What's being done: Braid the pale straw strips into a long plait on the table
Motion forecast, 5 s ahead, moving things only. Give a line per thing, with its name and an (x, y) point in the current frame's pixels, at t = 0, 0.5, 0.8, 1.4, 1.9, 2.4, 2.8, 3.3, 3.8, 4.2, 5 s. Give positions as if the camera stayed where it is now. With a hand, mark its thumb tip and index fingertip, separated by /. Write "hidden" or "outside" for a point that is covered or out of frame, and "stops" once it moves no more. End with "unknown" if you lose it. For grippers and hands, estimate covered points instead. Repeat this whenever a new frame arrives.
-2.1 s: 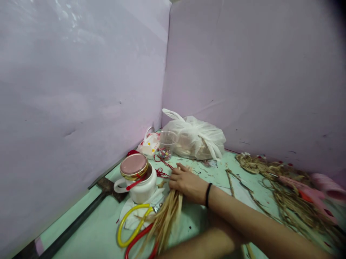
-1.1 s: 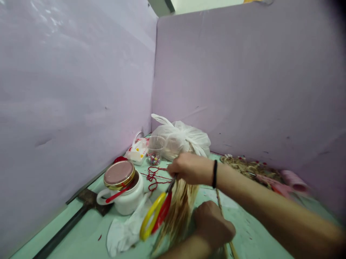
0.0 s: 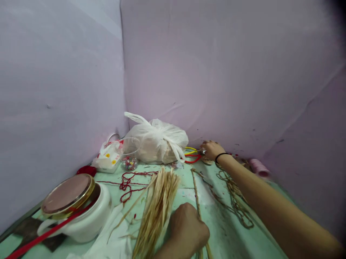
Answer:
left hand: (196, 228)/(198, 227) (196, 218)/(196, 223) (197, 222)/(197, 224) (201, 226)/(196, 228) (201, 225)/(196, 226) (200, 224)/(196, 225) (196, 224)/(198, 229) (187, 220)/(189, 229) (203, 237)/(199, 247) (199, 221)/(199, 227) (193, 222)/(189, 218)
right hand: (205, 152)/(200, 150) (199, 206)/(200, 209) (197, 217)/(202, 223) (203, 235)/(200, 230) (207, 246)/(212, 253) (207, 239)/(210, 239) (196, 219)/(199, 226) (195, 219)/(195, 226) (197, 218)/(197, 221) (197, 219)/(198, 222) (198, 228)/(197, 231)

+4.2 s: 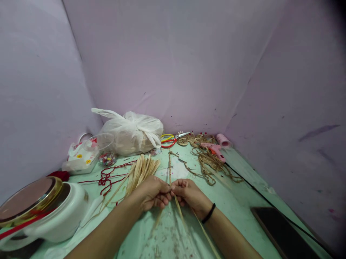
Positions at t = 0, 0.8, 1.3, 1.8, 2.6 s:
left hand: (172, 190)/(172, 195) (167, 193)/(163, 190) (170, 193)/(165, 193) (167, 192)/(167, 193) (173, 197)/(168, 204)
right hand: (170, 189)/(171, 192) (173, 197)/(172, 199) (173, 200)/(169, 204) (169, 193)/(170, 195) (170, 195)/(170, 194)

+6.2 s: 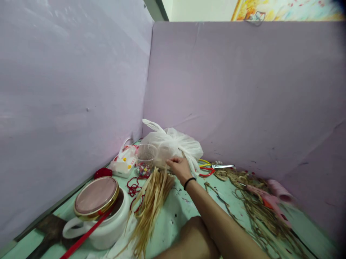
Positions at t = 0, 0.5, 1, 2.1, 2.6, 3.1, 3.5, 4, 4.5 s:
braided straw plait: hidden (214, 228) (225, 232) (220, 230) (221, 232) stops
single pale straw strip: (164, 181) outside outside outside outside outside outside outside outside
right hand: (167, 161)/(168, 165) (243, 226)/(242, 222) (228, 240)/(230, 243) (229, 249)/(219, 245) (225, 244)/(225, 251) (225, 253)/(224, 258) (226, 250)/outside (223, 253)/(224, 258) (232, 255)/(228, 249)

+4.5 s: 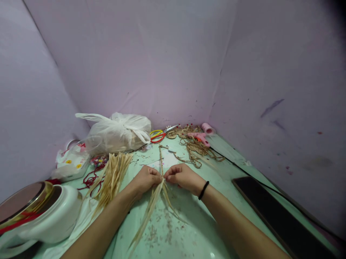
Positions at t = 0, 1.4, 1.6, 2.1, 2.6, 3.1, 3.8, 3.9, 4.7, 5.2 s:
left hand: (162, 181)/(158, 185) (162, 182)/(157, 185) (161, 184)/(156, 188) (163, 188)/(164, 190) (169, 194)/(170, 196) (165, 184)/(166, 186) (165, 186)/(161, 187) (164, 186)/(161, 187) (163, 184)/(161, 186) (158, 185)/(158, 191)
right hand: (169, 181)/(166, 179) (166, 181)/(168, 182) (166, 182)/(171, 183) (167, 182)/(168, 183) (167, 183)/(168, 183) (167, 183)/(167, 183) (171, 184)/(171, 190) (171, 186)/(169, 191) (163, 182)/(162, 187) (166, 185)/(166, 188)

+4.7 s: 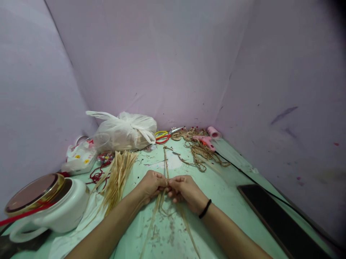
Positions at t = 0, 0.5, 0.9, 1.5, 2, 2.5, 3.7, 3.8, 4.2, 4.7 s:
left hand: (167, 185)/(165, 187) (162, 186)/(162, 192) (172, 196)/(172, 199) (169, 187)/(167, 189) (168, 188)/(162, 187) (170, 185)/(167, 187) (124, 156)/(123, 158) (117, 160)/(114, 161) (119, 164)/(117, 166) (131, 165)/(121, 168)
right hand: (168, 183)/(166, 188) (170, 186)/(170, 189) (170, 183)/(172, 185) (172, 187)/(171, 189) (174, 192)/(171, 197) (171, 180)/(170, 184) (167, 184)/(171, 189) stops

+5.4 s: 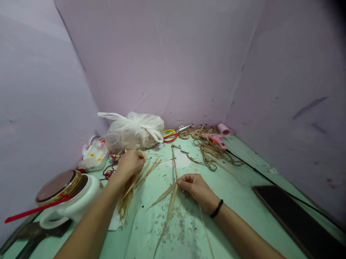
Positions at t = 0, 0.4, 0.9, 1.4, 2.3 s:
single pale straw strip: (134, 183) (134, 191) (153, 208) (159, 199) (207, 215)
left hand: (144, 161)/(143, 163) (155, 169)/(157, 172) (172, 187)/(173, 188) (175, 183)/(174, 185) (184, 184)/(174, 185)

